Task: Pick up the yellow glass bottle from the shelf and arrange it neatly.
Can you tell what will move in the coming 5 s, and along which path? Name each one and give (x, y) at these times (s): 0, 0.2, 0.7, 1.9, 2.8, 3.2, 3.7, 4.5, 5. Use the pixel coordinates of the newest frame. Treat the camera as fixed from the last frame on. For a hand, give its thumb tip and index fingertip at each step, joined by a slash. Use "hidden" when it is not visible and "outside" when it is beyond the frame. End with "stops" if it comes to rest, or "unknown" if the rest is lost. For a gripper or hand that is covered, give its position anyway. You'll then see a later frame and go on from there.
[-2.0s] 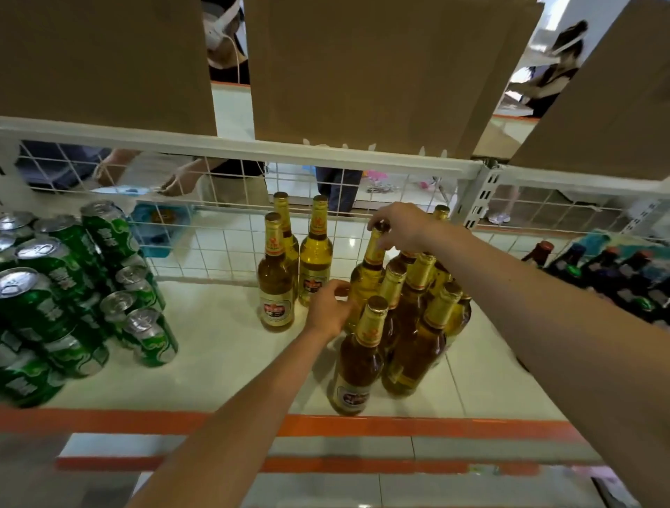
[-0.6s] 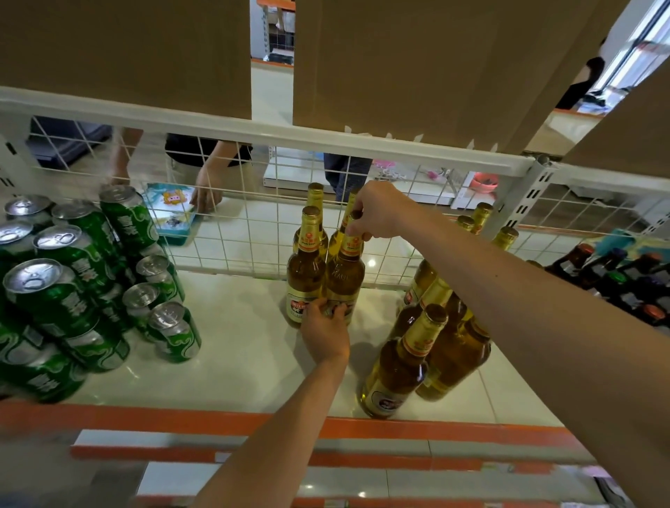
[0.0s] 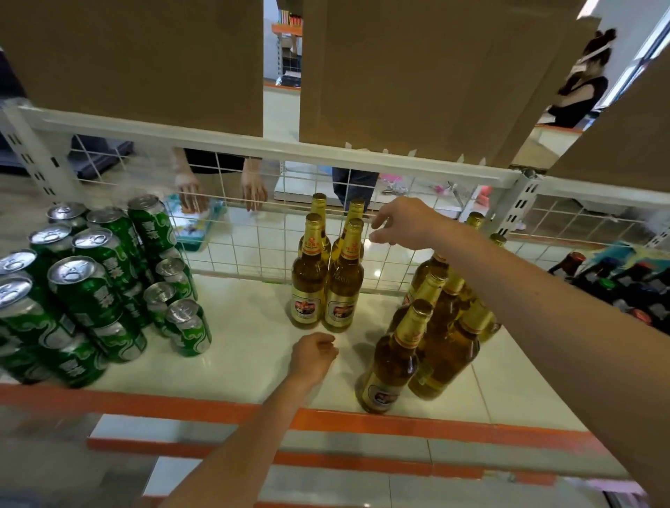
yellow glass bottle: (393, 362) (393, 362) (393, 361) (303, 306) stops
yellow glass bottle: (415, 310) (415, 310) (415, 310) (415, 310) (402, 323) (361, 311) (343, 304) (339, 307) (342, 309)
left hand: (336, 348)/(335, 338) (355, 397)/(353, 358) (405, 404)/(385, 366) (309, 342)/(297, 312) (421, 363)/(383, 330) (369, 342)/(354, 331) (342, 338)/(336, 332) (346, 339)/(335, 336) (409, 304)/(406, 292)
right hand: (367, 236)/(372, 227) (380, 252)/(378, 252) (408, 335)/(401, 305) (303, 263)/(309, 240) (426, 292)/(410, 274) (373, 276)/(374, 261) (344, 264)/(354, 255) (340, 268)/(348, 255) (472, 230)/(474, 224)

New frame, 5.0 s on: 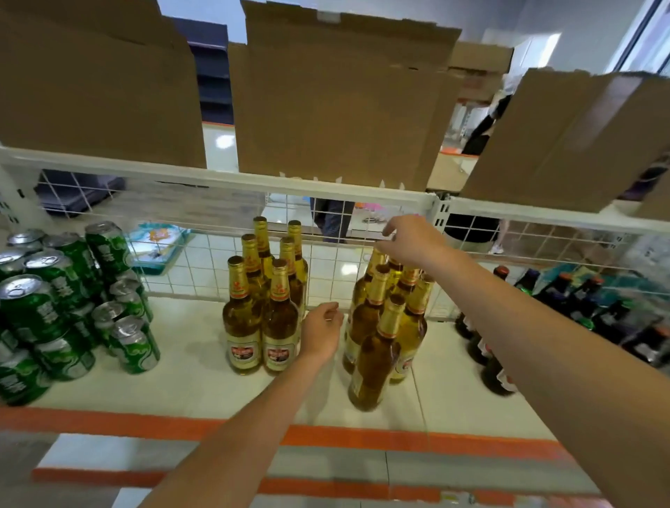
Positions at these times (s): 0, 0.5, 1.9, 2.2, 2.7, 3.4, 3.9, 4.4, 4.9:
yellow glass bottle: (366, 285) (366, 285) (320, 272) (319, 272) (323, 251) stops
yellow glass bottle: (365, 323) (365, 323) (365, 323) (365, 323) (365, 323) (339, 311) (333, 309) (323, 303) (317, 288)
left hand: (338, 313)/(338, 303) (356, 309)/(347, 291) (327, 308)/(316, 296) (322, 308)/(314, 294) (349, 342)/(351, 323) (343, 341)/(329, 319) (334, 350)/(328, 335) (324, 337)/(316, 324) (328, 329)/(306, 311)
right hand: (377, 242)/(384, 237) (363, 249)/(374, 245) (329, 241)/(318, 232) (324, 241)/(322, 230) (355, 271)/(382, 264) (349, 272)/(335, 267) (332, 270)/(351, 272) (331, 271)/(322, 256) (319, 259)/(314, 244)

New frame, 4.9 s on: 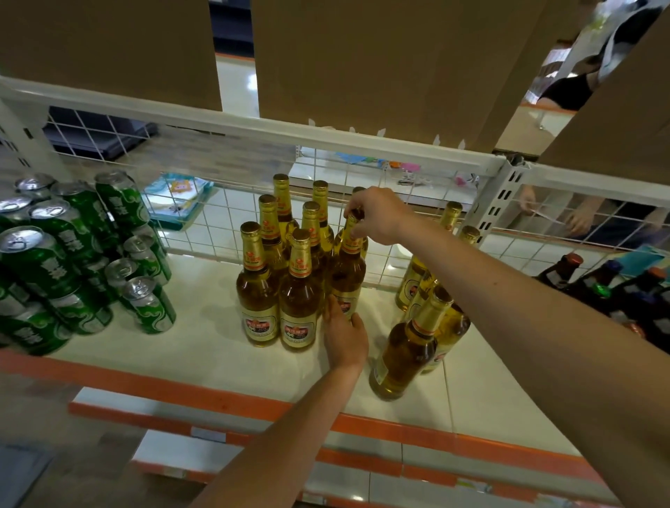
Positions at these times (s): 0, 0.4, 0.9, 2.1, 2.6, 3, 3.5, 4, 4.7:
yellow glass bottle: (344, 272) (352, 257) stops
yellow glass bottle: (406, 350) (406, 350) (409, 343) (340, 302) stops
yellow glass bottle: (419, 270) (419, 270) (419, 270) (419, 270) (419, 270) (419, 270) (419, 270) (419, 270) (435, 254)
left hand: (353, 310)/(330, 288) (357, 339)/(353, 312) (423, 393)/(395, 342) (346, 336)/(330, 323) (343, 334)/(330, 328) (336, 345)/(331, 343) (386, 349)/(376, 338) (411, 280)/(404, 272) (416, 274)/(404, 264)
right hand: (349, 232)/(344, 213) (363, 236)/(369, 227) (429, 319)/(416, 301) (331, 266)/(352, 257) (334, 270)/(355, 260) (336, 270)/(356, 254) (385, 240)/(399, 232) (469, 214)/(470, 207) (431, 221)/(433, 202)

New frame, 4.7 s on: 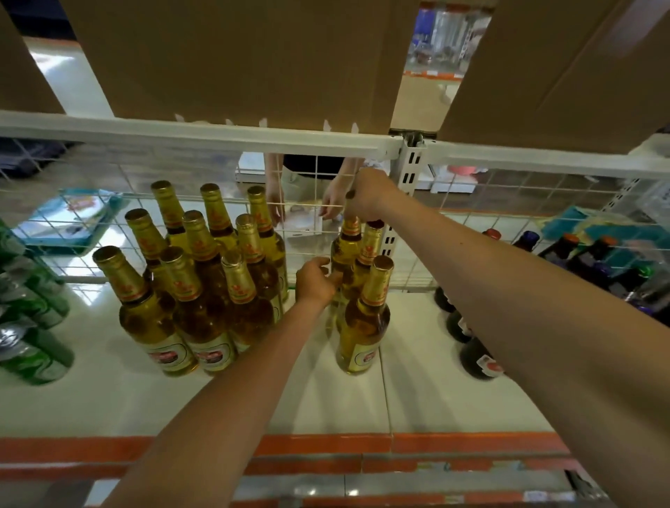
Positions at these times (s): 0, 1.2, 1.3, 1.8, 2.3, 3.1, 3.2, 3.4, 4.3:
yellow glass bottle: (347, 251) (287, 253) stops
yellow glass bottle: (357, 274) (357, 274) (354, 281) (330, 286) (288, 288) (281, 301) stops
yellow glass bottle: (364, 322) (364, 322) (364, 322) (364, 322) (364, 322) (365, 315) (363, 313) (361, 315) (298, 308)
left hand: (339, 272)/(328, 262) (329, 306)/(328, 287) (339, 312)/(334, 294) (326, 307)/(325, 298) (306, 326)/(293, 304) (366, 369)/(346, 344) (366, 363)/(345, 342) (360, 357)/(343, 348) (292, 353)/(290, 352)
right hand: (341, 214)/(343, 194) (329, 227)/(338, 219) (356, 252)/(355, 233) (338, 253)/(334, 231) (295, 250)/(284, 231) (360, 292)/(357, 261) (375, 293)/(366, 266) (370, 299)/(375, 284) (279, 281)/(297, 266)

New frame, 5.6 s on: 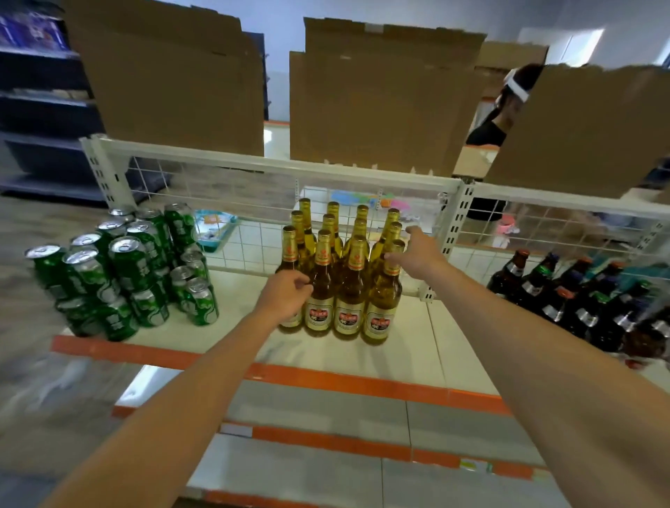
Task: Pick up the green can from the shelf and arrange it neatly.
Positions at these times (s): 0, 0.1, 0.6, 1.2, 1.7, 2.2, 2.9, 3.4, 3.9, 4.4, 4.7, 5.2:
green can: (148, 243) (148, 243) (148, 243) (148, 243) (148, 243) (139, 258) (160, 270) (202, 272) (291, 335) (270, 343) (277, 327) (277, 327)
green can: (132, 263) (132, 263) (132, 263) (132, 263) (132, 263) (132, 263) (132, 263) (132, 263) (132, 263) (132, 263) (112, 279) (103, 270)
left hand: (311, 286)/(309, 280) (301, 277)/(300, 273) (267, 323)/(252, 297) (200, 322)/(192, 295) (39, 306)/(46, 287) (71, 269)/(80, 254) (137, 261)/(132, 235) (176, 263)/(183, 221) (220, 294)/(232, 278) (158, 265)/(167, 255) (87, 271)/(109, 245) (104, 275)/(133, 230)
right hand: (386, 254)/(407, 230) (390, 249)/(409, 224) (337, 305)/(343, 281) (261, 332)/(278, 305) (118, 332)/(146, 302) (133, 310)/(152, 286) (151, 276)/(162, 265) (154, 272)/(188, 245) (261, 333)/(294, 321) (267, 291)/(295, 288) (180, 258)/(201, 254) (98, 293)/(142, 257)

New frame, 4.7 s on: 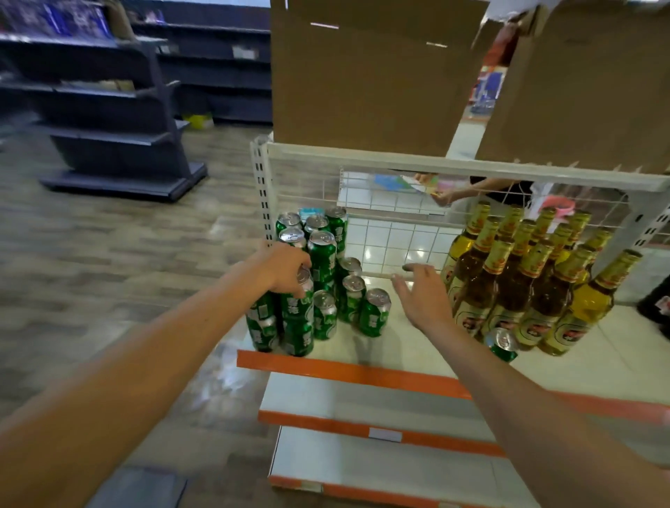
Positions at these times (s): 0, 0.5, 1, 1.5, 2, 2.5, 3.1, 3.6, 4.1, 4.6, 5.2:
green can: (297, 293) (320, 289) (441, 319) (459, 339) (454, 331) stops
green can: (260, 304) (260, 304) (260, 304) (260, 304) (260, 304) (253, 287) (384, 309) (427, 345) (423, 352) (423, 352) hidden
green can: (283, 269) (283, 269) (283, 269) (283, 269) (283, 269) (283, 269) (283, 269) (283, 269) (289, 271) (376, 299) (399, 340)
left hand: (306, 292)/(310, 261) (329, 296)/(337, 245) (445, 331)/(455, 291) (390, 296)/(392, 279) (291, 254)/(280, 228) (261, 293)/(249, 273) (384, 304)/(377, 275) (303, 244)/(293, 230) (299, 273)/(286, 243) (389, 296)/(375, 250) (323, 242)/(325, 232)
right hand: (396, 275)/(404, 268) (325, 316)/(346, 273) (423, 329)/(444, 306) (445, 346)/(458, 321) (394, 290)/(407, 281) (324, 299)/(333, 293) (370, 317)/(383, 273) (422, 347)/(428, 321) (379, 315)/(385, 289) (367, 313)/(390, 262) (393, 351)/(402, 303)

